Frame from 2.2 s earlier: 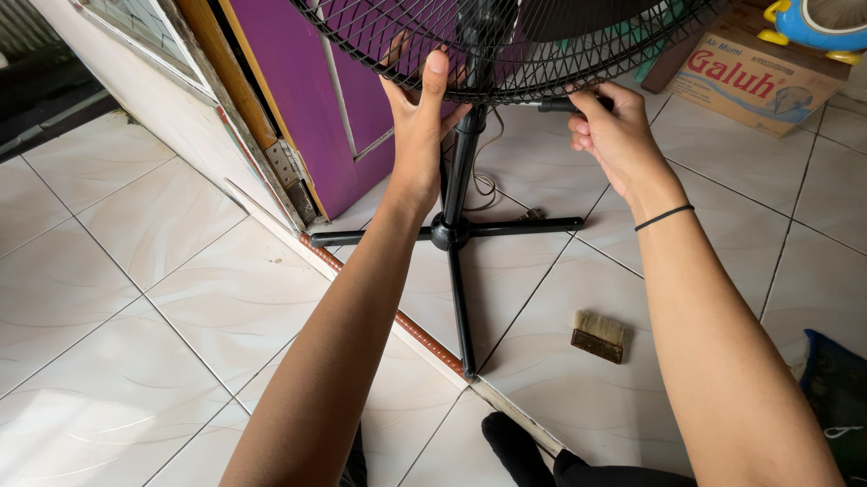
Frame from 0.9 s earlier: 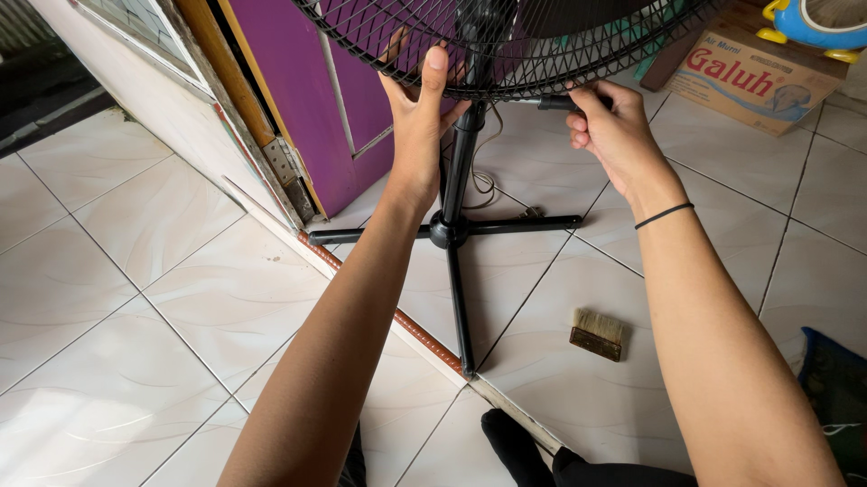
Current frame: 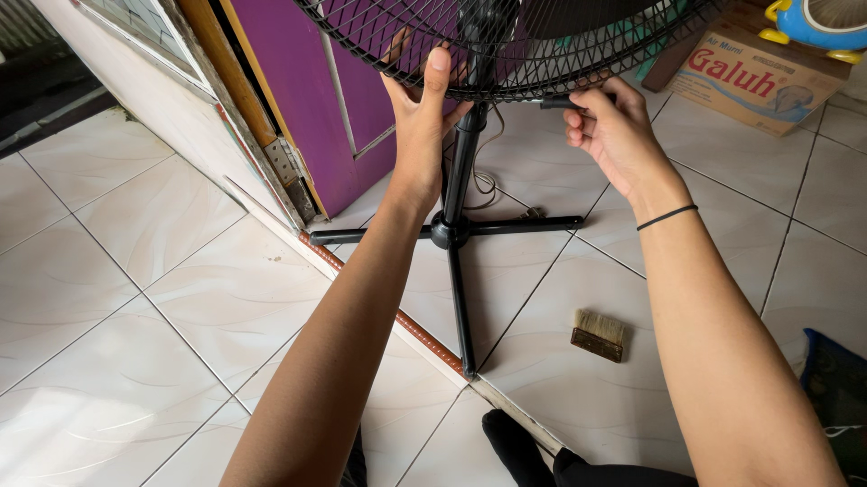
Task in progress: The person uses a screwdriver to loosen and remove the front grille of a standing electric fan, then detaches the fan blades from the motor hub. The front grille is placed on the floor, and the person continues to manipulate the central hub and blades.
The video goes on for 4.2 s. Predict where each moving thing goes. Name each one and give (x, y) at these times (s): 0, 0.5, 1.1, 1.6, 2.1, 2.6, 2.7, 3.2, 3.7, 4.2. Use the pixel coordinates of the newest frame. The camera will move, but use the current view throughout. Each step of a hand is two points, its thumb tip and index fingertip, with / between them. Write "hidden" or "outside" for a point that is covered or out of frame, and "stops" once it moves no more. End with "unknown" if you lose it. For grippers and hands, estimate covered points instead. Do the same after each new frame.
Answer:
left hand: (439, 56)/(381, 49) (441, 57)/(384, 47) (441, 58)/(387, 44) (439, 56)/(383, 46) (441, 56)/(382, 48) (445, 56)/(387, 46) (443, 56)/(384, 49) (440, 64)/(391, 43) stops
right hand: (576, 92)/(591, 106) (579, 88)/(577, 110) (572, 89)/(577, 103) (575, 91)/(576, 100) (571, 92)/(573, 104) (581, 85)/(578, 98) stops

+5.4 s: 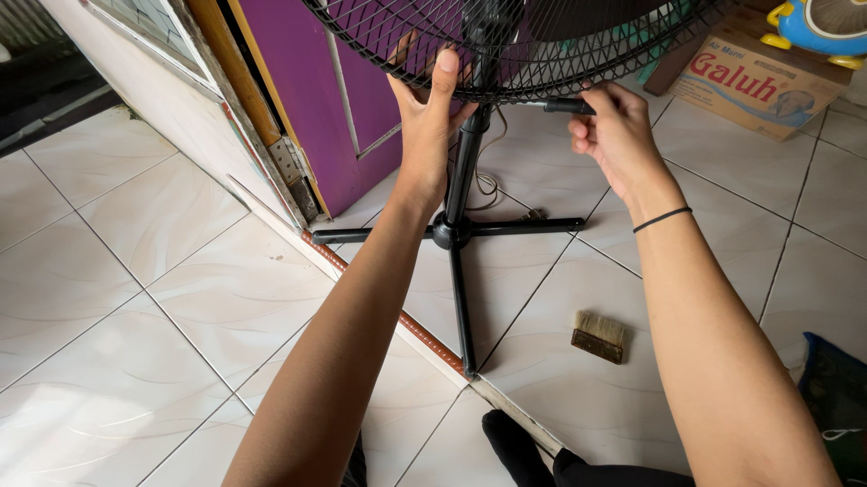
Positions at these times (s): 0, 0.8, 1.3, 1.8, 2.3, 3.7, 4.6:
left hand: (448, 56)/(393, 44) (445, 57)/(390, 47) (447, 56)/(389, 47) (446, 55)/(391, 45) (447, 56)/(390, 44) (410, 67)/(394, 46) (413, 62)/(402, 40)

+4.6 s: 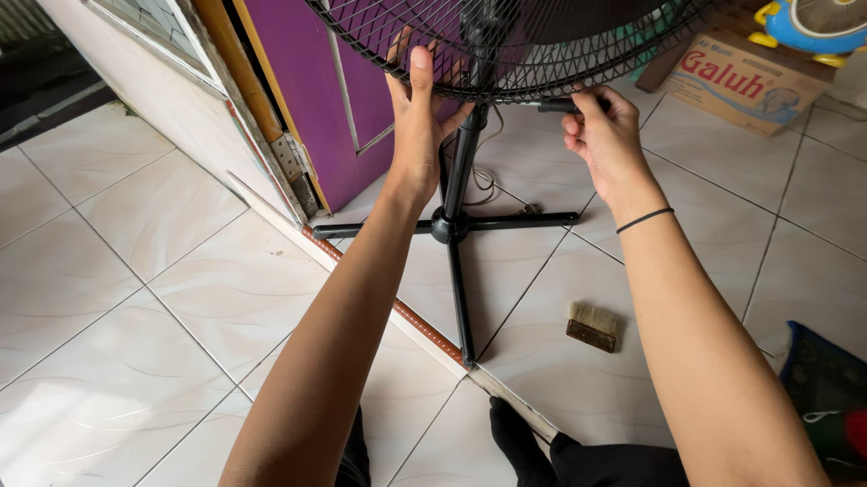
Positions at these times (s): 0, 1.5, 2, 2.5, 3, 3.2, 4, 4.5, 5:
black-handled screwdriver: (553, 106) (559, 103) (557, 106) (554, 107) (555, 107) (552, 113) (516, 265) (528, 323) (524, 326)
round wire front fan grille: (501, 43) (502, 39) (505, 40) (503, 43) (503, 43) (504, 43) (508, 64) stops
right hand: (575, 91)/(574, 103) (571, 90)/(574, 100) (570, 92)/(573, 101) (570, 96)/(572, 106) (572, 94)/(573, 104) (571, 105)/(571, 115) (508, 262)/(516, 258) (522, 321)/(531, 310) (520, 299)/(530, 294)

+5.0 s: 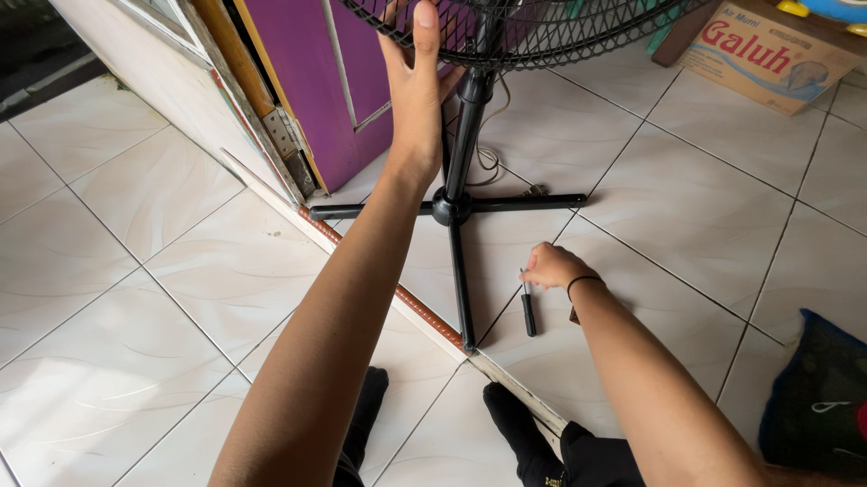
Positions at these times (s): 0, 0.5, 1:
round wire front fan grille: (515, 27) outside outside
left hand: (419, 23)/outside (392, 1)/outside outside
right hand: (523, 279)/(533, 273) (499, 160)/(509, 155) outside

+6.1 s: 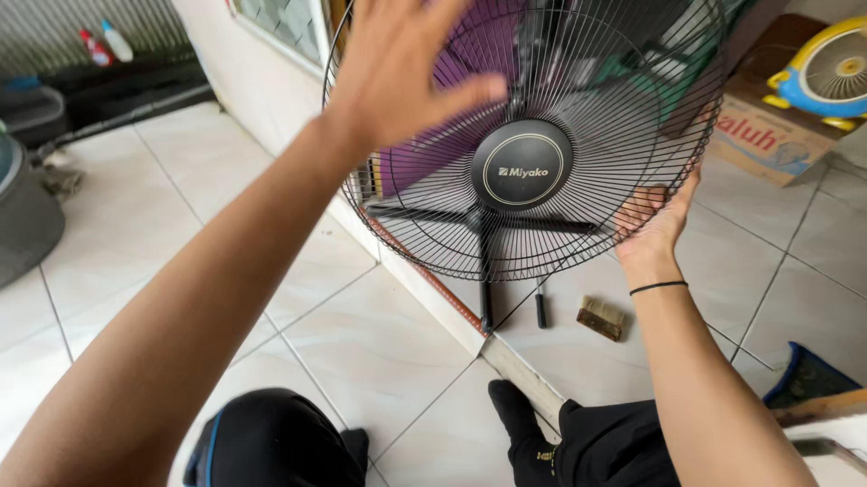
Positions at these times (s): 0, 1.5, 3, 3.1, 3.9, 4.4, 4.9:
round wire front fan grille: (523, 160) (337, 279) (322, 282) stops
black fan blades: hidden hidden hidden hidden hidden outside (610, 6)
left hand: (498, 93)/outside (345, 298)/(334, 255) (331, 284)/(314, 254) (335, 279)/(319, 249) (400, 198)/(386, 161) (530, 80)/(539, 1) (590, 29)/outside
right hand: (704, 160)/(667, 208) (420, 240)/(428, 264) (381, 251)/(386, 247) (382, 246)/(386, 241) (449, 183)/(443, 187) (562, 99)/(554, 102) (640, 28)/outside

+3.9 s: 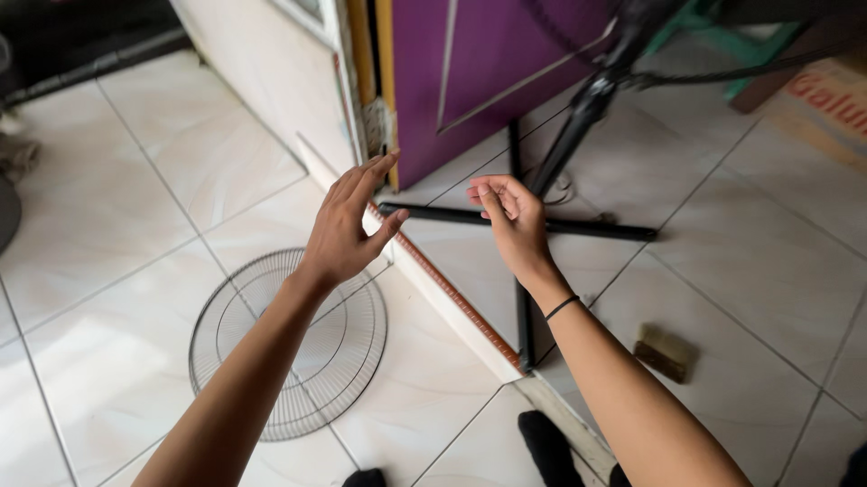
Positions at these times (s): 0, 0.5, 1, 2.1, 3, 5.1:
black-handled screwdriver: (583, 323) (583, 323) (583, 323) (583, 323) (583, 323) (762, 151)
left hand: (410, 212)/(395, 152) (655, 81)/outside outside outside outside unknown
right hand: (481, 186)/(472, 186) (692, 105)/(675, 103) outside outside outside (731, 154)/(712, 135)

